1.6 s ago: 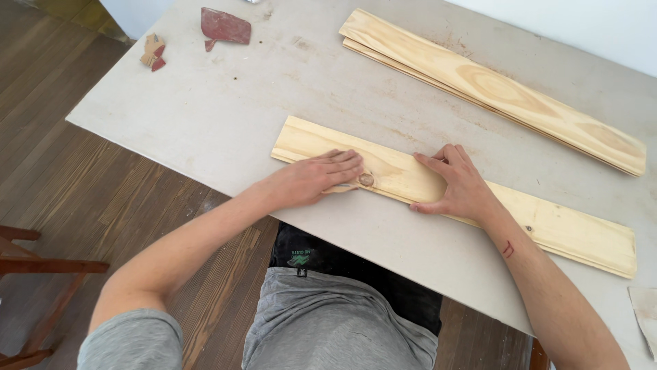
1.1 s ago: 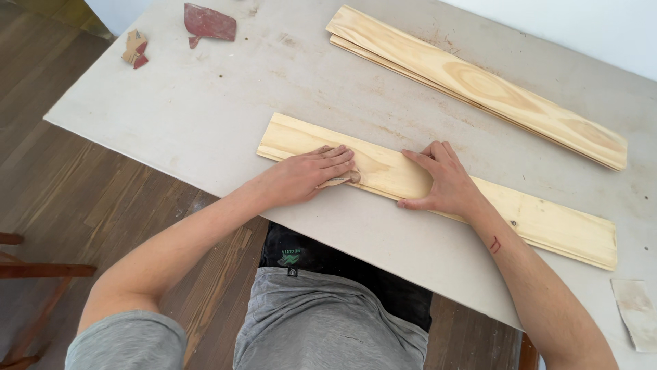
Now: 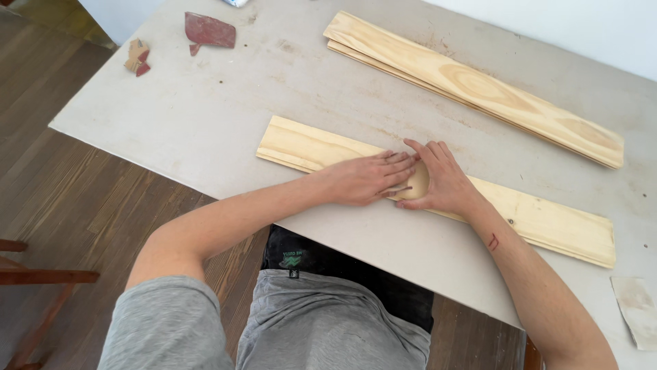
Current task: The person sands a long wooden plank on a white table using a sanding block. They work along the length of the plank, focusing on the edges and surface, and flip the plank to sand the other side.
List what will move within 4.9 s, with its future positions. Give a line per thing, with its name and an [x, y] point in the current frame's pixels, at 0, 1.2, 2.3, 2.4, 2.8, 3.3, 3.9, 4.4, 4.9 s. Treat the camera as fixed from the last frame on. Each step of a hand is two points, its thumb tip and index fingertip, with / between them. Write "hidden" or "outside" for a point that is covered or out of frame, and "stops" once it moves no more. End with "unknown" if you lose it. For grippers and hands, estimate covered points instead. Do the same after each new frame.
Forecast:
red sandpaper piece with brown printed backing: [397, 187] [381, 211] [365, 170] [332, 152] [361, 158] [328, 157] [339, 148] [343, 151] [345, 140]
left hand: [395, 191]/[412, 170] [376, 205]/[397, 191] [362, 183]/[381, 163] [333, 164]/[350, 145] [359, 167]/[371, 149] [330, 163]/[347, 150] [333, 162]/[351, 144] [332, 164]/[355, 147] [339, 161]/[357, 139]

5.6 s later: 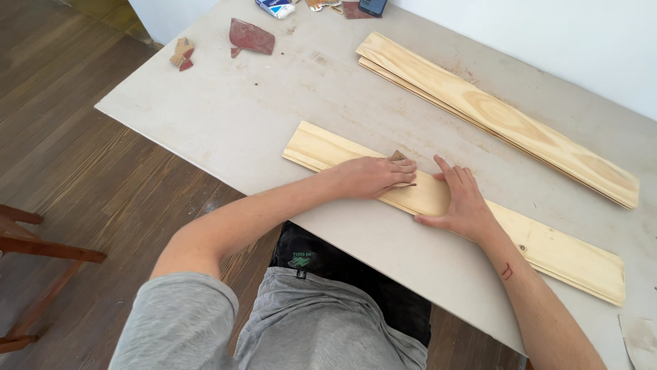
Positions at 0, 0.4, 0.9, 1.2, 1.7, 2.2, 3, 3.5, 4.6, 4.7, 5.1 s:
pine plank with dark knots: [452, 208] [450, 204] [450, 206] [448, 205] [447, 204] [457, 175] [451, 194] [439, 201] [454, 212] [460, 216] [473, 218]
red sandpaper piece with brown printed backing: [401, 168] [352, 143] [371, 154] [376, 164] [422, 187] [466, 163] [451, 169] [406, 205] [390, 211] [381, 209] [407, 222]
left hand: [399, 184]/[412, 178] [359, 162]/[370, 156] [372, 174]/[388, 168] [370, 182]/[394, 152] [382, 192]/[409, 139] [389, 143]/[385, 140] [397, 182]/[388, 148] [370, 181]/[370, 160] [352, 173]/[354, 140] [357, 175]/[357, 139] [374, 181]/[367, 147]
right hand: [415, 220]/[434, 156] [413, 219]/[431, 156] [417, 220]/[438, 155] [406, 217]/[422, 160] [433, 209]/[436, 201] [472, 182]/[463, 174] [463, 182]/[449, 163] [422, 225]/[416, 220] [405, 220]/[389, 205] [395, 217]/[382, 202] [419, 237]/[403, 216]

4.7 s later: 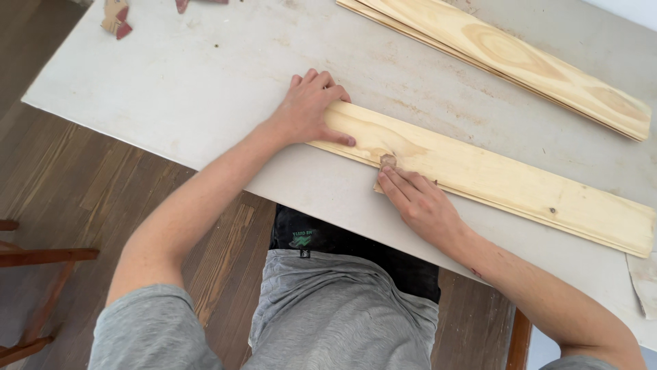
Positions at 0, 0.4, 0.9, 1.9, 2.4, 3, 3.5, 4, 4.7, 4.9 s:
pine plank with dark knots: [469, 179] [485, 180] [487, 180] [484, 180] [486, 180] [484, 181] [488, 181] outside [353, 107] [355, 119]
red sandpaper piece with brown printed backing: [384, 182] [412, 191] [408, 189] [400, 184] [390, 173] [390, 163] [457, 193] [569, 203] [501, 103] [510, 109]
left hand: [353, 145]/[347, 103] [372, 150]/[360, 112] [372, 150]/[359, 112] [372, 146]/[359, 111] [370, 145]/[359, 109] [373, 146]/[363, 109] [443, 181]/[456, 137] [518, 78]/[491, 37] [423, 159]/[420, 150] [435, 198]/[422, 207]
right hand: [400, 188]/[384, 174] [426, 205]/[407, 185] [424, 200]/[405, 183] [418, 193]/[397, 171] [400, 187]/[381, 162] [392, 177]/[391, 140] [478, 219]/[457, 196] [557, 214]/[631, 200] [497, 134]/[491, 120] [505, 136]/[503, 120]

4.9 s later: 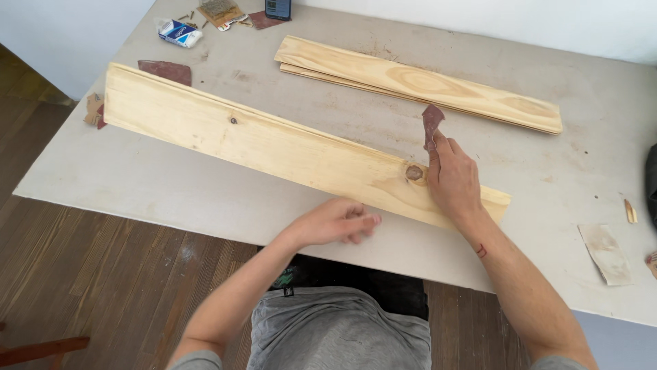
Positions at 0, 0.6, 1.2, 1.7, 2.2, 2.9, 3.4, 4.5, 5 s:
pine plank with dark knots: [308, 156] [318, 176] stops
red sandpaper piece with brown printed backing: [432, 125] [426, 127] [392, 163] [405, 154] [406, 174] [401, 161] [400, 157] [415, 160] [398, 156]
left hand: [380, 208]/[379, 221] [393, 194]/[367, 170] stops
right hand: [434, 147]/[430, 136] [428, 151]/[422, 134] [409, 167]/[394, 166] [408, 171]/[416, 168] [412, 179]/[409, 137] [387, 167]/[401, 163] [382, 167]/[407, 156] [395, 176]/[407, 161] [384, 171]/[394, 157]

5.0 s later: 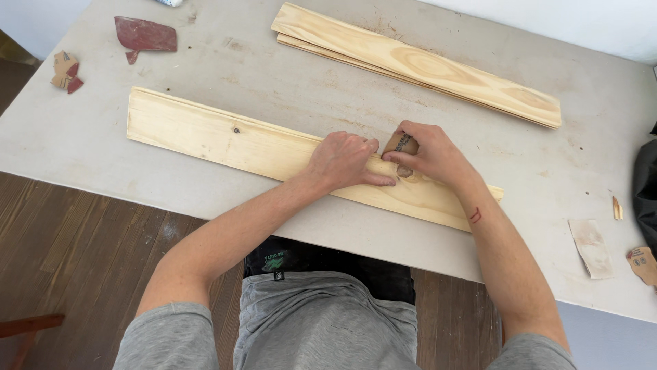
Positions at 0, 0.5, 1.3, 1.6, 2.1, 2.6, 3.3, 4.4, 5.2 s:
pine plank with dark knots: [313, 161] [311, 161] [309, 163] [313, 165] [312, 166] [311, 165] [309, 165] [309, 167] [284, 154]
red sandpaper piece with brown printed backing: [401, 145] [391, 146] [414, 154] [394, 153] [397, 153] [401, 154] [430, 162] [429, 161] [401, 154]
left hand: [391, 186]/[365, 157] [392, 188]/[366, 159] [390, 188]/[361, 161] [394, 192]/[365, 165] [393, 191]/[364, 163] [393, 191]/[361, 165] [396, 193]/[361, 166] [395, 192]/[361, 164] [383, 186]/[351, 156]
right hand: [386, 160]/[397, 145] [376, 160]/[388, 148] [396, 165]/[406, 156] [380, 161]/[392, 154] [385, 164]/[392, 157] [387, 167]/[395, 159] [411, 176]/[421, 164] [413, 172]/[422, 163] [393, 162]/[396, 150]

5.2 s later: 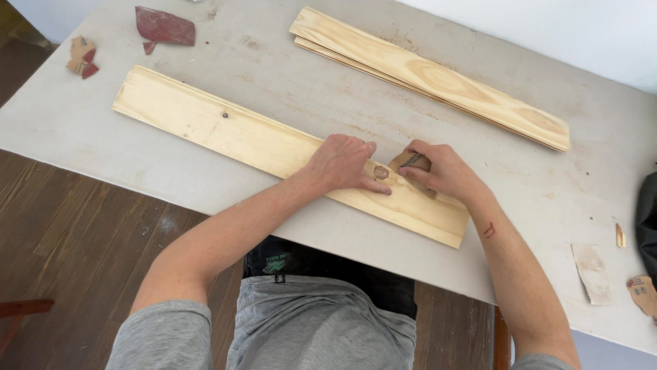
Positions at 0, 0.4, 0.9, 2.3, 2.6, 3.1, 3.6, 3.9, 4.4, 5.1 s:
red sandpaper piece with brown printed backing: [411, 163] [416, 159] [414, 157] [447, 167] [400, 151] [428, 162] [456, 174] [407, 156] [467, 176] [453, 172]
right hand: [402, 172]/[405, 159] [410, 168]/[408, 158] [400, 163]/[413, 153] [425, 178]/[442, 169] [387, 160]/[400, 151] [412, 169]/[426, 164] [440, 181]/[451, 177] [396, 160]/[406, 162] [451, 184]/[460, 181] [436, 180]/[448, 176]

